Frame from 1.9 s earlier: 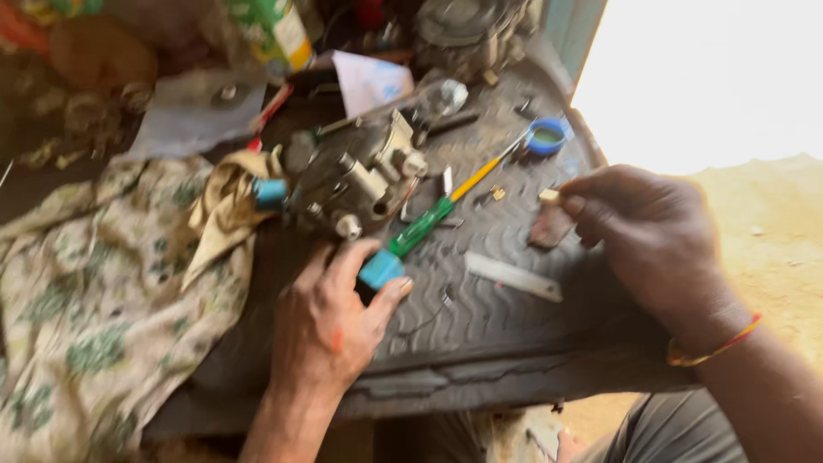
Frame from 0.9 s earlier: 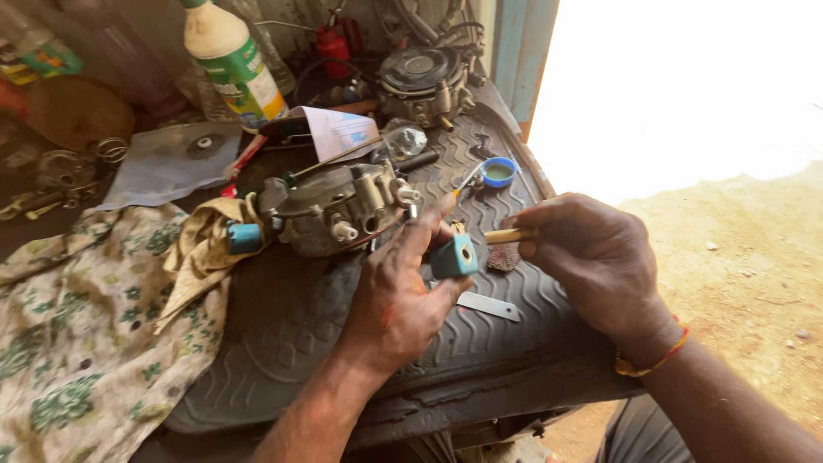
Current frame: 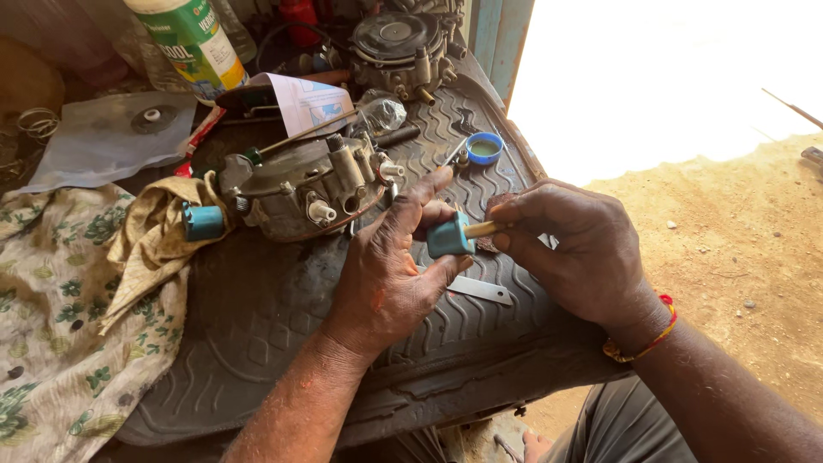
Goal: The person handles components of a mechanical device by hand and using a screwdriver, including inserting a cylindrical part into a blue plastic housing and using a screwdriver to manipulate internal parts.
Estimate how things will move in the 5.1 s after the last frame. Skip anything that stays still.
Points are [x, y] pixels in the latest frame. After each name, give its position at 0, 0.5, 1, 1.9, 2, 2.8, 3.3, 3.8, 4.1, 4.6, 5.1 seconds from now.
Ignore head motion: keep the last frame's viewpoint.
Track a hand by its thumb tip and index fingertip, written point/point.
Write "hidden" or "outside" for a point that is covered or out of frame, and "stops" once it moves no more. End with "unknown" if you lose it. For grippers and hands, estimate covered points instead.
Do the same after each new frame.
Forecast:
blue plastic solenoid coil housing: [449, 237] [445, 218] [446, 223] [457, 228] [450, 225] [438, 232] [438, 236] [437, 235] [436, 238] [441, 241] [442, 256]
brass cylindrical tube: [484, 229] [483, 219] [483, 227] [480, 225] [476, 223] [457, 238] [457, 240] [456, 240] [456, 242] [454, 247] [456, 272]
left hand: [470, 262]/[450, 170] [466, 243]/[455, 202] [465, 244]/[457, 210] [443, 210]/[467, 217] [438, 208]/[460, 220] [429, 208]/[449, 221] [428, 211]/[449, 223] [428, 211]/[447, 221] [428, 210]/[444, 217] [427, 197]/[444, 215] [427, 227]/[446, 232]
right hand: [497, 236]/[497, 216] [497, 231]/[498, 206] [497, 238]/[495, 216] [486, 238]/[493, 209] [484, 238]/[491, 207] [464, 250]/[502, 257] [458, 253]/[500, 257] [463, 256]/[502, 262] [461, 257]/[501, 260] [451, 259]/[491, 271] [471, 265]/[493, 315]

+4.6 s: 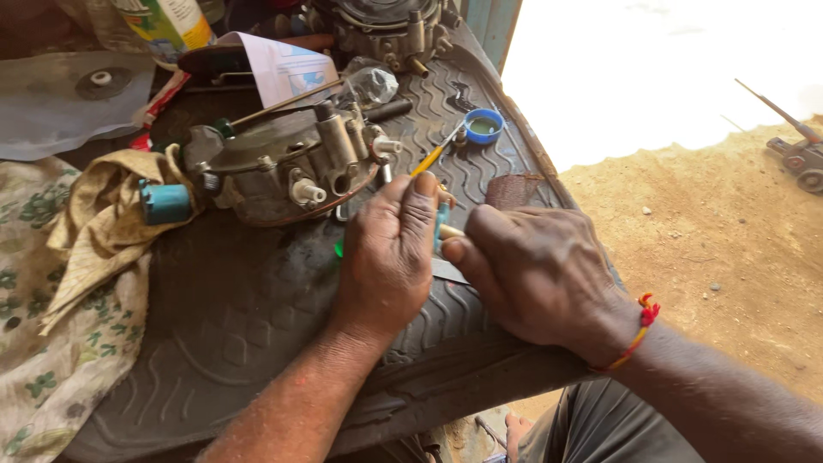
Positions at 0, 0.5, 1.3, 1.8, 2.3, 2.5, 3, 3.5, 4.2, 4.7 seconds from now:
blue plastic solenoid coil housing: [440, 228] [447, 246] [447, 233] [437, 266] [325, 308] [323, 304] [332, 300] [370, 304] [341, 294] [377, 317]
brass cylindrical tube: [453, 234] [458, 264] [518, 213] [485, 235] [472, 258] [472, 264] [473, 239] [474, 237] hidden hidden
green-handled screwdriver with yellow shaft: [414, 174] [414, 174] [414, 174] [414, 174] [414, 174] [414, 174] [414, 174] [414, 174] [404, 216] [422, 231]
left hand: [427, 177]/[443, 198] [432, 213]/[451, 218] [419, 190]/[468, 210] [439, 252]/[440, 235] [298, 292]/[307, 253] [293, 292]/[302, 255] [314, 292]/[314, 259] [334, 280]/[368, 257] [382, 315]/[352, 255] [419, 345]/[376, 290]
right hand: [450, 248]/[492, 261] [476, 256]/[499, 312] [511, 231]/[532, 233] [479, 252]/[499, 239] [474, 271]/[472, 252] [468, 277]/[468, 260] [472, 259]/[481, 245] [474, 256]/[472, 232] [442, 220]/[394, 196] [433, 210]/[413, 199]

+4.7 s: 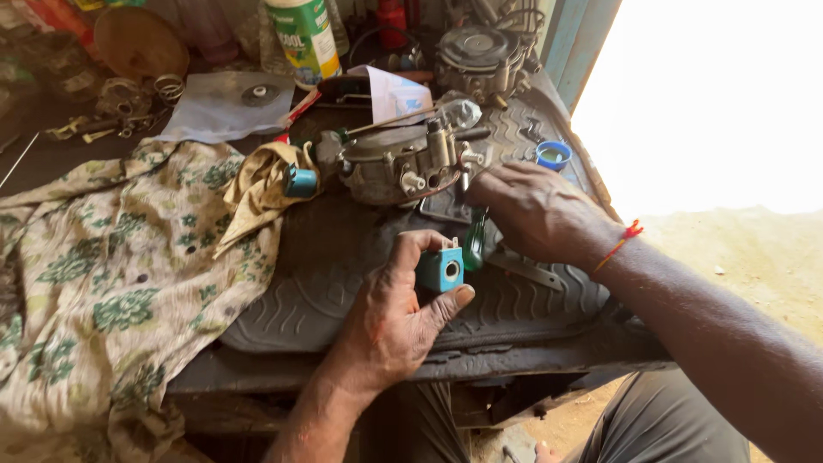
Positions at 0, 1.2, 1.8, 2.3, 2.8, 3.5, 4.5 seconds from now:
blue plastic solenoid coil housing: [441, 269] [470, 254] [472, 258] [479, 252] [475, 260] [470, 256] [464, 249]
green-handled screwdriver with yellow shaft: [480, 221] [654, 251] [594, 237] [592, 239] [623, 229] [618, 236] [613, 229]
left hand: [469, 292]/[443, 251] [483, 282]/[483, 230] [487, 281]/[482, 234] [489, 282]/[482, 233] [481, 288]/[483, 237] [483, 285]/[484, 235] [477, 273]/[471, 231]
right hand: [490, 208]/[476, 197] [559, 262]/[574, 250] [506, 246]/[520, 241] [502, 250]/[517, 241] [529, 249]/[545, 245] [532, 243]/[549, 241] [530, 235]/[540, 232]

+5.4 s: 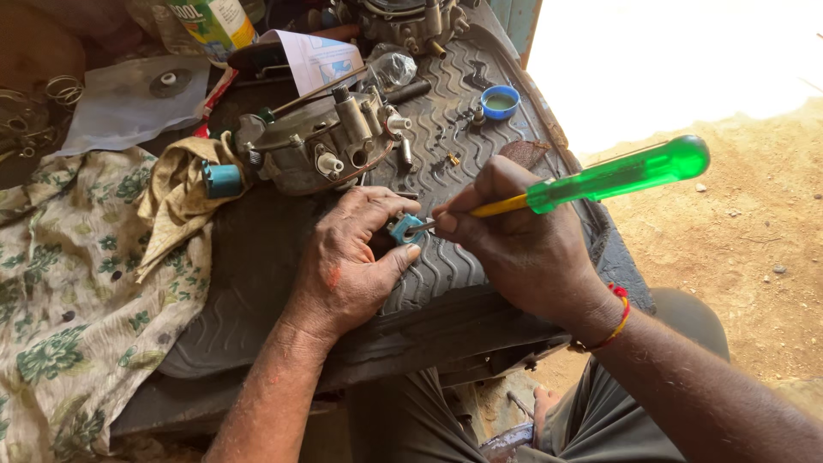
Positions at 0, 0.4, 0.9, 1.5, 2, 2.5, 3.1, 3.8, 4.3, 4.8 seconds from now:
blue plastic solenoid coil housing: [405, 231] [408, 226] [390, 239] [362, 254] [354, 245] [357, 259] [358, 261] [376, 274] [353, 270] [363, 270]
green-handled screwdriver with yellow shaft: [534, 198] [515, 205] [580, 198] [594, 203] [577, 233] [557, 269] [538, 271] [503, 313] [540, 248] [473, 334]
left hand: [416, 253]/[415, 206] [424, 242]/[405, 202] [422, 250]/[402, 214] [376, 259]/[367, 217] [363, 242]/[354, 201] [362, 263]/[362, 235] [363, 267]/[357, 250] [381, 275]/[373, 258] [360, 273]/[356, 251] [363, 281]/[361, 254]
right hand: [449, 224]/[474, 218] [432, 217]/[449, 212] [479, 207]/[493, 202] [491, 208]/[505, 205] [483, 237]/[496, 232] [469, 271]/[477, 254] [458, 279]/[464, 264] [424, 297]/[433, 285] [439, 275]/[458, 267] [404, 303]/[411, 305]

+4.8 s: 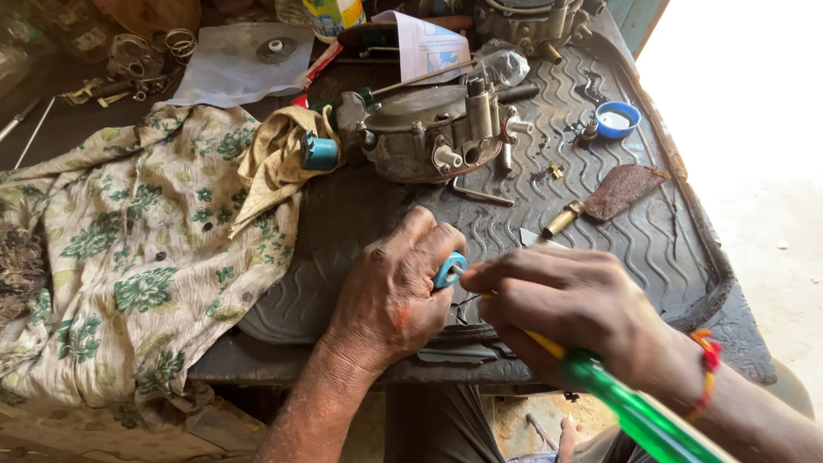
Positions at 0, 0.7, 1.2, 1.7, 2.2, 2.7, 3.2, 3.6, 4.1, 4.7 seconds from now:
blue plastic solenoid coil housing: [449, 271] [431, 259] [413, 255] [313, 244] [409, 253] [467, 251] hidden hidden hidden hidden
green-handled screwdriver with yellow shaft: [572, 360] [662, 240] [669, 264] [433, 298] [406, 265] stops
reddish-brown sandpaper piece: [622, 190] [622, 190] [622, 190] [622, 190] [622, 190] [635, 206] [599, 214] [625, 182] [600, 195] [604, 191]
left hand: [446, 282]/[452, 254] [454, 262]/[440, 244] [440, 256]/[418, 240] [354, 224]/[337, 226] [443, 260]/[420, 242] [526, 285]/[492, 204] [599, 228]/[589, 209] [620, 179]/[655, 150] [595, 195]/[601, 136] [600, 196]/[608, 174]
right hand: [496, 314]/[509, 319] [579, 254]/[590, 236] [557, 273]/[569, 266] [472, 271]/[472, 258] [636, 192]/[592, 174] [611, 220]/[613, 204] [595, 243]/[610, 224] [649, 171]/[633, 164] [626, 190]/[615, 169] [599, 206]/[611, 177]

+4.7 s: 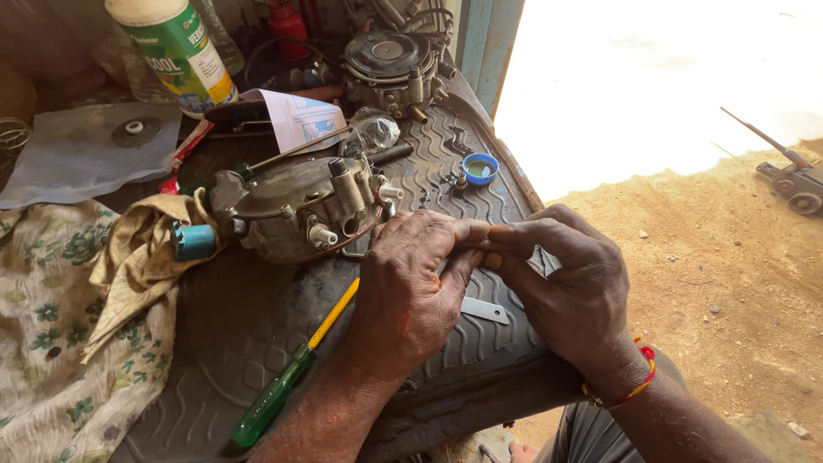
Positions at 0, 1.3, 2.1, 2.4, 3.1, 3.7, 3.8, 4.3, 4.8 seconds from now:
reddish-brown sandpaper piece: [485, 246] [503, 274] [510, 267] [508, 270] [510, 259] stops
left hand: [481, 252]/[484, 232] [488, 298]/[485, 293] [491, 280]/[478, 277] [494, 296]/[490, 289] [491, 265]/[478, 255] [496, 279]/[491, 277] [498, 275]/[489, 272] [497, 269]/[480, 255] [499, 270]/[490, 266]
right hand: [485, 258]/[490, 231] [509, 302]/[508, 294] [509, 298]/[503, 287] [507, 295]/[502, 286] [509, 286]/[504, 276] [510, 283]/[508, 269] [511, 278]/[508, 267] [509, 277]/[510, 271] [508, 269]/[515, 265]

